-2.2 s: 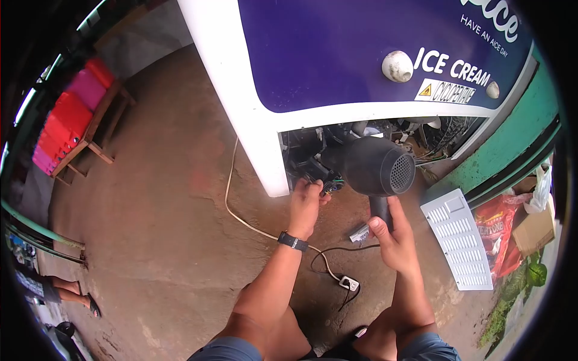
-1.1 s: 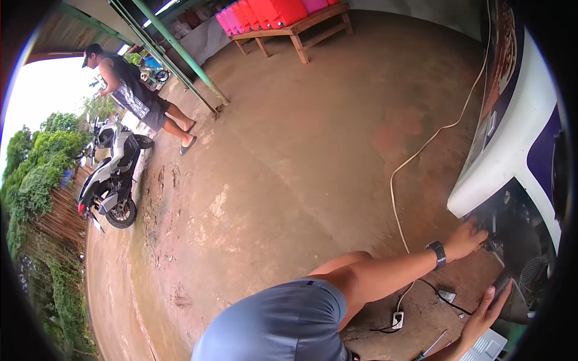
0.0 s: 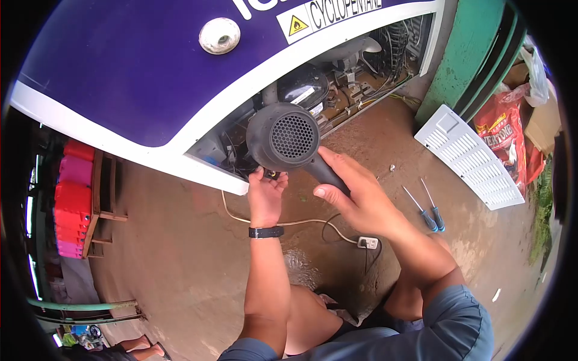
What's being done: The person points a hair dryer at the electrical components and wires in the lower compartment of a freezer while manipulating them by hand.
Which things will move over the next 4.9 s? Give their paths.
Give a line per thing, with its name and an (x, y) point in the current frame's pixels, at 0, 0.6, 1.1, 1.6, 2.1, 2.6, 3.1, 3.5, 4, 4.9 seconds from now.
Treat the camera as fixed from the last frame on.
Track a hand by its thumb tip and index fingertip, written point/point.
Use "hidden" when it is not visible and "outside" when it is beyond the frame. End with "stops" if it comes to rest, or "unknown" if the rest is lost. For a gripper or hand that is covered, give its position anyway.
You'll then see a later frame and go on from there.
black hair dryer: (284, 139) (285, 134) (303, 129) (334, 157) (319, 188) (307, 211) (337, 167) (344, 156) (345, 150) (345, 146)
black electrical component with wires: (269, 172) (271, 172) (269, 168) (261, 161) (256, 162) (256, 161) (258, 156) (260, 158) stops
left hand: (257, 168)/(269, 166) (255, 167)/(267, 163) (253, 167)/(265, 163) (241, 161)/(262, 159) (239, 156)/(261, 154) (236, 159)/(269, 157) (238, 161)/(265, 159) (240, 161)/(266, 157) (242, 157)/(266, 158) (246, 160)/(265, 161)
right hand: (318, 192)/(318, 146) (318, 192)/(318, 148) (329, 188)/(327, 150) (348, 201)/(347, 170) (338, 222)/(337, 192) (335, 232)/(333, 204) (347, 207)/(348, 182) (350, 197)/(351, 173) (350, 191)/(349, 168) (350, 188)/(350, 163)

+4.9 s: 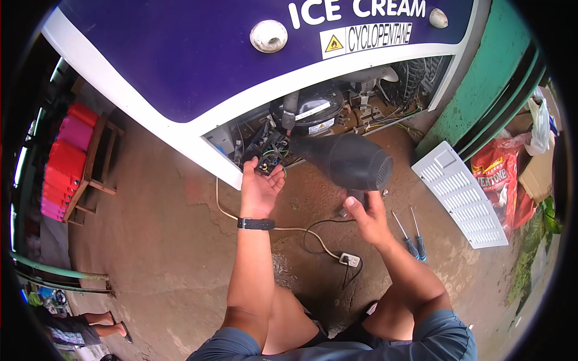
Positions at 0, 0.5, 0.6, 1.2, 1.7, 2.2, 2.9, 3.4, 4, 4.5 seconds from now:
black hair dryer: (350, 162) (349, 159) (347, 166) (293, 224) (283, 233) (288, 230) (295, 227) (307, 218) (325, 200) (326, 197)
right hand: (348, 200)/(351, 178) (346, 200)/(347, 177) (343, 206)/(345, 185) (323, 239)/(322, 216) (316, 245)/(311, 223) (320, 242)/(317, 220) (326, 240)/(324, 217) (332, 234)/(333, 211) (339, 222)/(343, 199) (339, 223)/(342, 199)

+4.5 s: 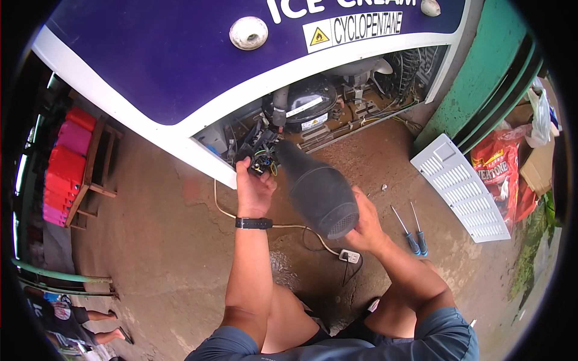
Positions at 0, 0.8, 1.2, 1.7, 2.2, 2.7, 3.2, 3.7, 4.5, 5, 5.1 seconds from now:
black hair dryer: (320, 194) (308, 216) (295, 224) (291, 228) (297, 226) (313, 207) (318, 197) (324, 192) (320, 199) (297, 225) (294, 225)
left hand: (247, 157)/(260, 161) (247, 155)/(261, 156) (247, 157)/(265, 156) (245, 156)/(273, 164) (247, 157)/(266, 155) (244, 158)/(261, 159) (245, 158)/(260, 159) (246, 158)/(260, 159) (245, 157)/(262, 158) (246, 156)/(267, 159) (245, 156)/(266, 158)
right hand: (334, 220)/(336, 196) (329, 230)/(330, 209) (323, 236)/(320, 213) (320, 241)/(316, 217) (325, 237)/(322, 214) (332, 224)/(334, 202) (335, 220)/(337, 197) (337, 217)/(340, 194) (334, 222)/(336, 198) (324, 238)/(321, 215) (323, 238)/(319, 215)

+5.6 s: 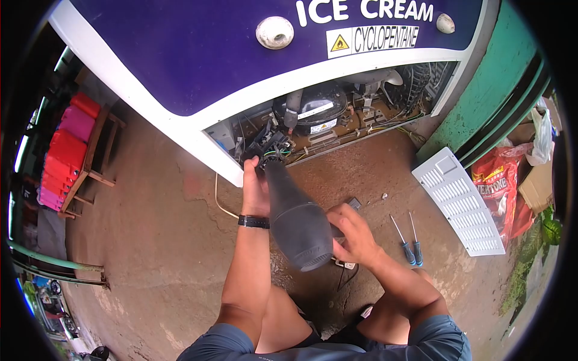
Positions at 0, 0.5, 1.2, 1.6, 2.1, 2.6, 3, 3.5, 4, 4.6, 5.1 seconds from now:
black hair dryer: (298, 226) (317, 208) (323, 202) (323, 200) (325, 199) (319, 210) (305, 223) (294, 233) (319, 213) (337, 184) (328, 152)
black electrical component with wires: (267, 159) (268, 162) (269, 162) (269, 163) (269, 162) (268, 162) (266, 161) (268, 160) (266, 164) (278, 163) (282, 165)
left hand: (255, 155)/(273, 157) (253, 156)/(267, 158) (252, 156)/(270, 158) (253, 156)/(268, 158) (253, 156)/(270, 158) (253, 156)/(268, 157) (255, 156)/(274, 155) (256, 158)/(273, 162) (252, 159)/(267, 157) (266, 160)/(275, 163) (274, 165)/(279, 170)
right hand: (325, 239)/(324, 217) (336, 227)/(340, 205) (337, 224)/(342, 201) (336, 224)/(343, 200) (337, 223)/(343, 199) (334, 229)/(338, 207) (330, 239)/(329, 217) (324, 245)/(321, 224) (335, 237)/(337, 213) (343, 219)/(347, 200) (330, 197)/(335, 175)

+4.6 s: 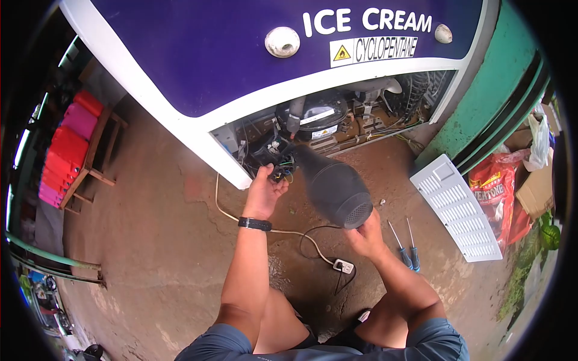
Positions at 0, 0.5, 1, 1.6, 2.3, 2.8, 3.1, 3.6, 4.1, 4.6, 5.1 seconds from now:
black hair dryer: (336, 188) (329, 156) (314, 148) (296, 139) (292, 136) (295, 135) (298, 134) (296, 138) (299, 135) (291, 142) (305, 135)
right hand: (342, 221)/(346, 203) (329, 199)/(335, 179) (316, 195)/(324, 171) (302, 196)/(316, 159) (307, 190)/(314, 158) (309, 189)/(317, 156) (311, 188)/(318, 156) (310, 191)/(318, 159) (312, 191)/(319, 157) (310, 193)/(317, 155) (319, 189)/(326, 161)

